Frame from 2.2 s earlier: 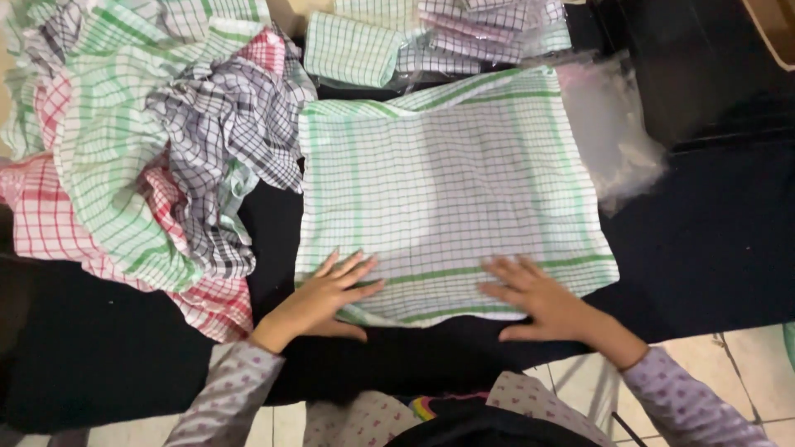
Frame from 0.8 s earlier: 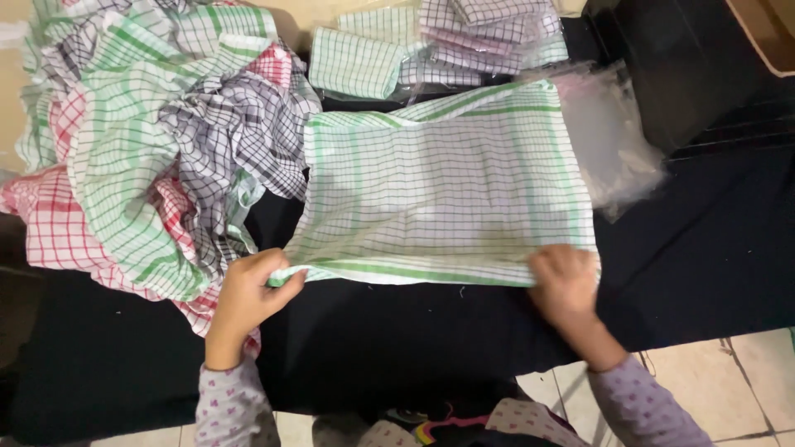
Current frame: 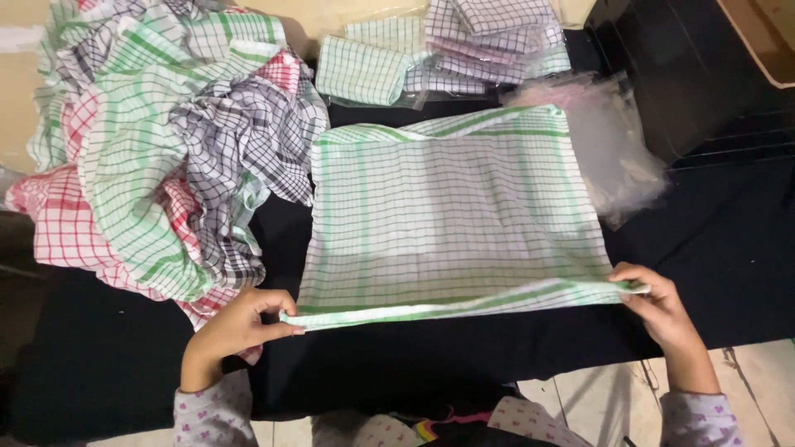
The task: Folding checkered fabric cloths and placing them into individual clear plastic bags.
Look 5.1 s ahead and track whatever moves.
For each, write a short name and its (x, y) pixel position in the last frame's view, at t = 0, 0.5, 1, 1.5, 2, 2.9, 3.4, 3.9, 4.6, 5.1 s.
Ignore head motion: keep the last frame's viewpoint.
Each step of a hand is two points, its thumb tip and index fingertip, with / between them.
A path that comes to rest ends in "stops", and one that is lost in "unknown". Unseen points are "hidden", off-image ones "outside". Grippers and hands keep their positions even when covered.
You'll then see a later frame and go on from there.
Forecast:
white and green checkered cloth: (452, 217) (451, 203) (449, 196) stops
left hand: (303, 333)/(294, 325) (317, 216)/(301, 220) (321, 216)/(322, 201) (337, 215)/(332, 200) (417, 252)/(427, 224) (331, 195)/(325, 190) (331, 193)/(325, 176) (417, 235)/(412, 205) (424, 252)/(424, 223) (355, 216)/(338, 194)
right hand: (620, 295)/(610, 280) (593, 201)/(596, 202) (562, 182)/(584, 187) (560, 179)/(583, 171) (452, 232)/(445, 202) (556, 179)/(558, 173) (558, 176)/(558, 164) (472, 227)/(470, 195) (453, 241)/(446, 213) (532, 199)/(546, 177)

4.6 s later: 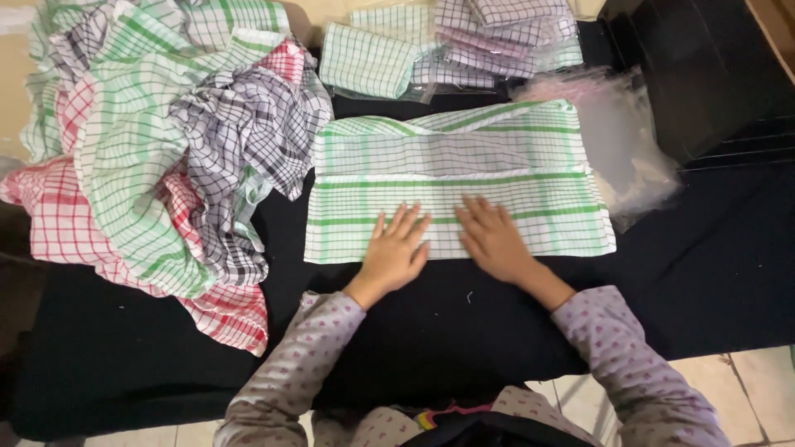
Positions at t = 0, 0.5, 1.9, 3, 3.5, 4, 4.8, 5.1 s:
white and green checkered cloth: (453, 187) (454, 185) (443, 187) (457, 200) stops
left hand: (430, 247)/(430, 217) (359, 209)/(342, 185) (336, 163)/(353, 151) (340, 179)/(335, 163) (330, 234)/(319, 224) (328, 271)/(303, 243) (384, 197)/(364, 168) (385, 193)/(365, 165)
right hand: (460, 236)/(452, 207) (540, 194)/(554, 171) (541, 155)/(545, 128) (576, 156)/(574, 152) (587, 224)/(565, 220) (599, 256)/(571, 235) (524, 211)/(527, 199) (311, 401)/(331, 360)

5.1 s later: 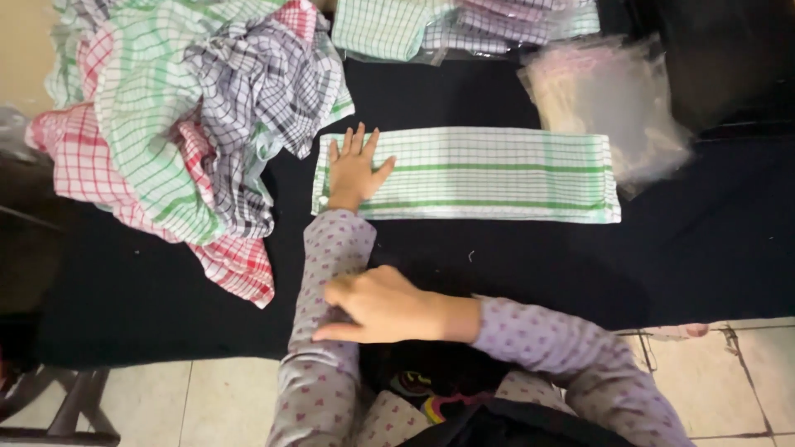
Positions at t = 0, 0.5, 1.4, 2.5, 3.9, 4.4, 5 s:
left hand: (395, 159)/(377, 132) (390, 156)/(376, 130) (387, 153)/(374, 132) (385, 153)/(376, 129) (610, 376)/(604, 375) (532, 399)/(523, 394) (639, 364)/(652, 364)
right hand: (317, 340)/(337, 307) (334, 375)/(348, 368) (300, 355)/(334, 329) (392, 322)/(405, 307) (506, 129)/(511, 112) stops

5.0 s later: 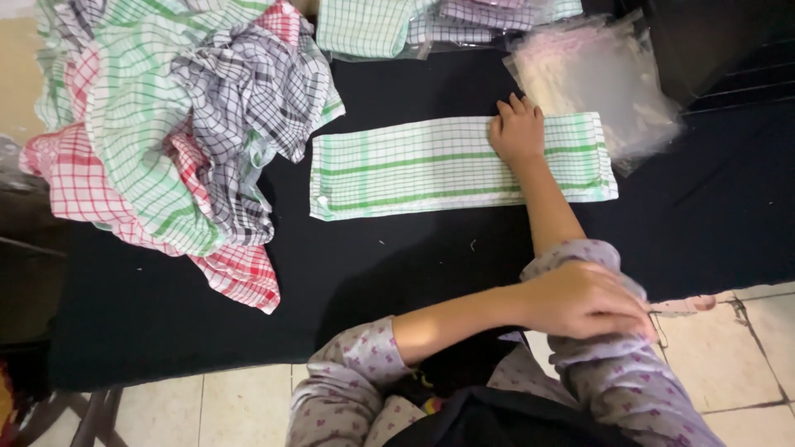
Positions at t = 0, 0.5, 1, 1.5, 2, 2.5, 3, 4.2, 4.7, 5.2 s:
white and green checkered cloth: (462, 165) (460, 163) (457, 168) (450, 168) (447, 166) (443, 164) stops
left hand: (642, 330)/(655, 329) (413, 186)/(413, 169) (359, 171)/(339, 152) (328, 158)/(295, 151) (323, 183)/(314, 143) (321, 201)/(301, 147) (328, 225)/(305, 150) (324, 220)/(298, 148) stops
right hand: (495, 116)/(497, 102) (470, 166)/(469, 149) (529, 142)/(544, 119) (561, 140)/(610, 110) (592, 127)/(595, 97) (574, 142)/(589, 98) (363, 185)/(355, 156) (410, 176)/(409, 142) (528, 150)/(535, 125) (523, 148)/(540, 125)

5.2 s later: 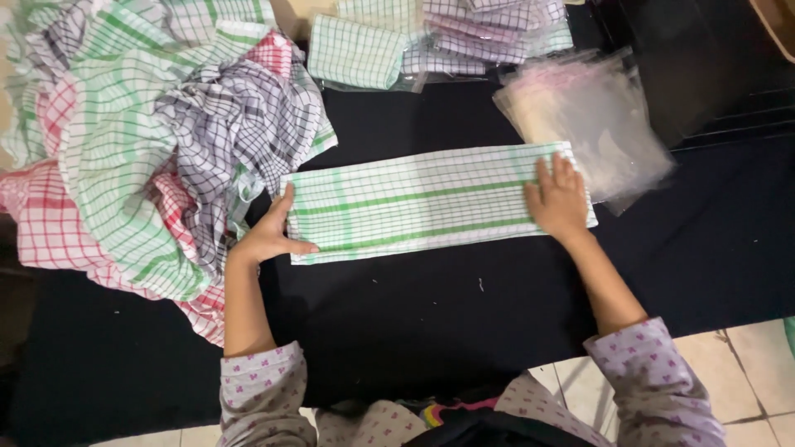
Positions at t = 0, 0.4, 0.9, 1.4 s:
white and green checkered cloth: (439, 200) (444, 199) (459, 198) (472, 198)
left hand: (318, 255)/(289, 185) (309, 232)/(292, 183) (357, 220)/(329, 156) (382, 222)/(367, 170)
right hand: (524, 184)/(539, 161) (426, 183)/(424, 168) (383, 159)/(356, 178) (388, 189)/(393, 182)

